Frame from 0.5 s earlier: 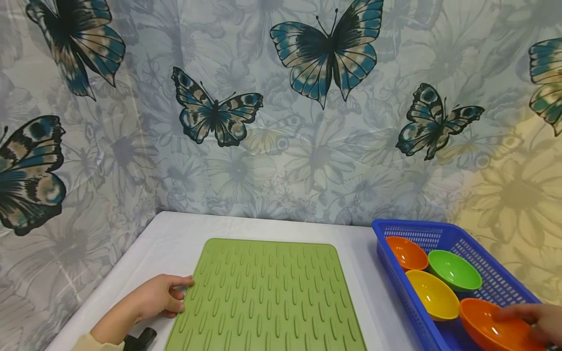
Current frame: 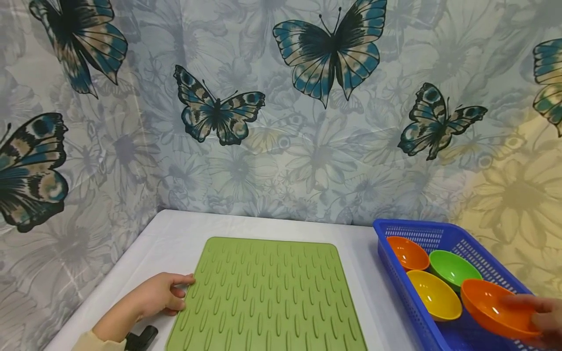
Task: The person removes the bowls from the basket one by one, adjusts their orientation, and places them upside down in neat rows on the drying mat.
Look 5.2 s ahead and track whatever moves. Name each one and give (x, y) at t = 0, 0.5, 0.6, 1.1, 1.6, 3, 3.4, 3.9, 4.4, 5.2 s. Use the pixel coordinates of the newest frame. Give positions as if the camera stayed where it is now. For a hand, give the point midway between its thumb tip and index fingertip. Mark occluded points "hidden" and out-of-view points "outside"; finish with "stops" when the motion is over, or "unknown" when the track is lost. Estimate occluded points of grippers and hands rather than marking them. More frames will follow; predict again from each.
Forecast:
orange bowl: hidden hidden (475, 265) (388, 247) (339, 242) (284, 251) (278, 245) (278, 244) (286, 250) (290, 272)
left hand: (196, 295) (197, 296) (197, 296) (198, 294) (231, 253) (276, 244) (270, 239) (275, 246) (282, 273) (278, 298)

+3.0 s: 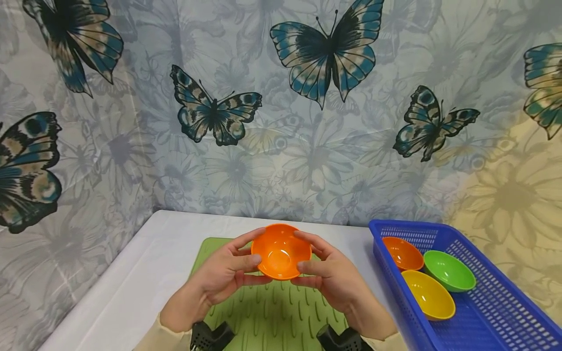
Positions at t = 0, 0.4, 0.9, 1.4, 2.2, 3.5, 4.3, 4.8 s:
orange bowl: (281, 252) (274, 246) (274, 245) (283, 251) (286, 273) (287, 262) (252, 244) (227, 238)
left hand: (272, 244) (267, 240) (271, 247) (278, 273) (275, 298) (287, 255) (254, 237) (229, 231)
right hand: (301, 249) (328, 226) (343, 221) (331, 227) (306, 255) (299, 252) (265, 239) (240, 234)

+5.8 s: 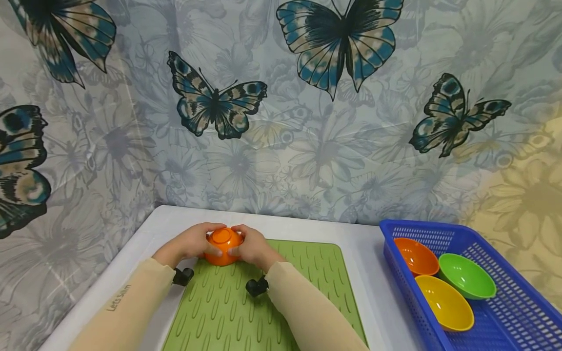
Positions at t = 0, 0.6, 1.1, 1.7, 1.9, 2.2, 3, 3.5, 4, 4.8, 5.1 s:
yellow bowl: (444, 303) (444, 303) (444, 303) (444, 303) (444, 303) (444, 303) (444, 303) (444, 303) (449, 301) (458, 298) (465, 287)
right hand: (235, 241) (234, 246) (237, 247) (332, 200) (394, 200) (455, 241) (469, 285) (474, 298) unknown

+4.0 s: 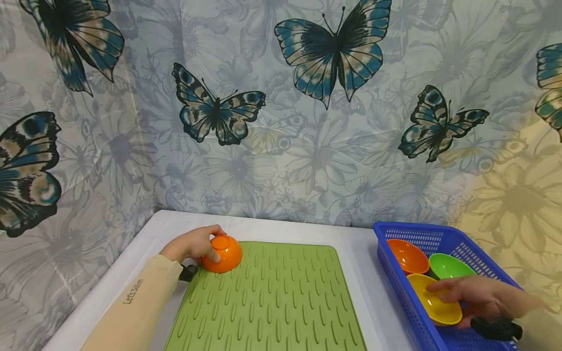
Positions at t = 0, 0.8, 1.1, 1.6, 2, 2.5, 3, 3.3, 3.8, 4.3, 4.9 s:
yellow bowl: (437, 295) (444, 290) (450, 279) (409, 265) (365, 261) (328, 263) (318, 260) (309, 262) (305, 262) (301, 262) (296, 259)
left hand: (228, 252) (228, 252) (229, 252) (229, 252) (229, 252) (229, 250) (267, 231) (287, 249) (289, 255) (288, 253) (287, 251)

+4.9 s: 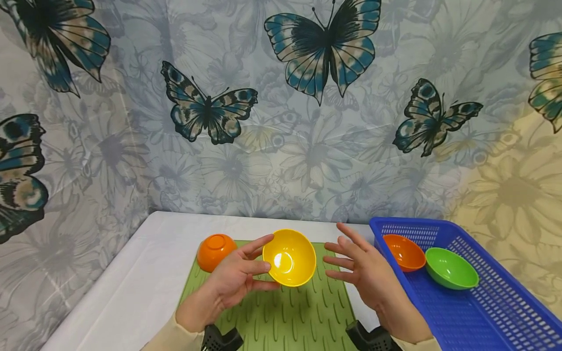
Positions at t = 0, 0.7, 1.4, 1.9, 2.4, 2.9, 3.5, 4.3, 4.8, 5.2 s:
yellow bowl: (289, 258) (290, 258) (299, 277) (300, 287) (299, 287) (291, 285) (288, 281) (311, 257) (315, 254) (316, 255)
left hand: (281, 250) (285, 264) (290, 303) (284, 316) (303, 313) (300, 282) (295, 276) (316, 251) (321, 249) (323, 250)
right hand: (344, 233) (346, 234) (327, 250) (319, 265) (317, 267) (311, 266) (306, 270) (329, 251) (335, 251) (338, 253)

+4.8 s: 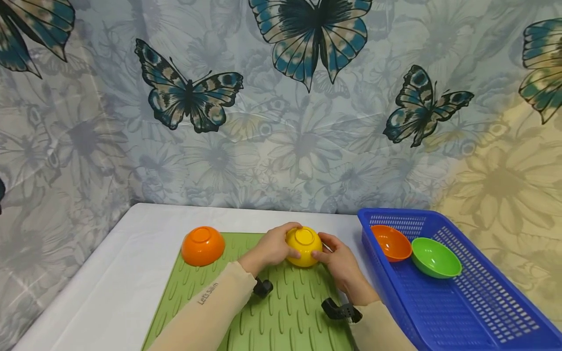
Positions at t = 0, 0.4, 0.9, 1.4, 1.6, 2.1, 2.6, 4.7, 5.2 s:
green bowl: (436, 257) (436, 257) (436, 257) (436, 257) (436, 257) (436, 257) (436, 257) hidden (435, 276)
right hand: (323, 243) (327, 245) (327, 245) (333, 244) (335, 242) (335, 234) (464, 201) unknown

